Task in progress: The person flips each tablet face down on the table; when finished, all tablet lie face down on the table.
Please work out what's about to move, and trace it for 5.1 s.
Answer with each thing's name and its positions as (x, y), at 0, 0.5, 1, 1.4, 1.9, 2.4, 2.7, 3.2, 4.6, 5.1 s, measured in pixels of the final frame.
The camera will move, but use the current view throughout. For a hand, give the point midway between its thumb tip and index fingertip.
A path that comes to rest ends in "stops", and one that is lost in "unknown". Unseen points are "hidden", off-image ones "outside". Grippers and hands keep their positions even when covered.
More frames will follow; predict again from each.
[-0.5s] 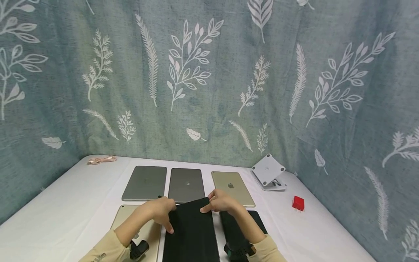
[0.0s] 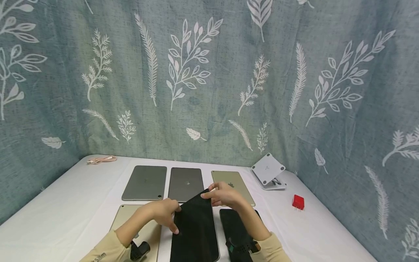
large space gray tablet: (194, 230) (199, 228) (199, 227) (200, 226) (192, 224) (184, 223) (178, 225) (173, 227) (183, 232) (191, 236)
left hand: (184, 219) (190, 221) (193, 221) (196, 218) (200, 197) (189, 185) (182, 187) (176, 189) (177, 200) (179, 212)
right hand: (210, 191) (212, 184) (211, 184) (209, 183) (201, 185) (192, 195) (189, 204) (189, 213) (200, 215) (209, 218)

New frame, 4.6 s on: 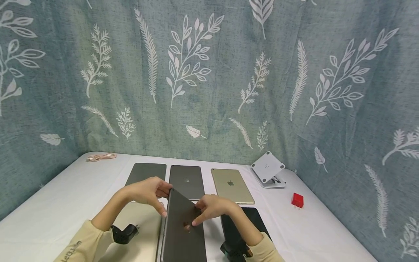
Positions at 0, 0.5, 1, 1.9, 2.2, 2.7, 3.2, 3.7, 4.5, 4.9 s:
large space gray tablet: (183, 230) (191, 233) (190, 238) stops
dark gray tablet: (249, 236) (249, 236) (249, 236) (249, 236) (249, 236) (249, 236) (249, 236) (252, 237) (252, 231) (255, 228)
left hand: (177, 198) (179, 210) (178, 213) (190, 218) (212, 222) (238, 225) (234, 225) (232, 225) (229, 223) (234, 224)
right hand: (200, 213) (209, 215) (210, 216) (209, 209) (217, 205) (243, 204) (259, 210) (259, 208) (258, 194) (258, 189)

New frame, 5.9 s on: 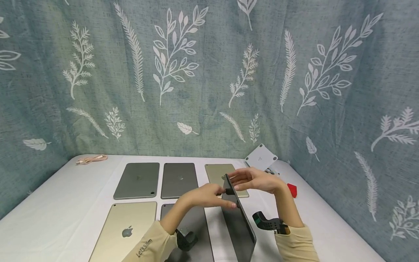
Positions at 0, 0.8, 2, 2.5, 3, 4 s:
dark gray tablet: (238, 221) (227, 221) (222, 223) (236, 226) (243, 228) (245, 232)
left hand: (236, 198) (223, 194) (216, 198) (220, 206) (224, 212) (226, 220)
right hand: (235, 181) (226, 197) (227, 206) (239, 206) (244, 205) (246, 206)

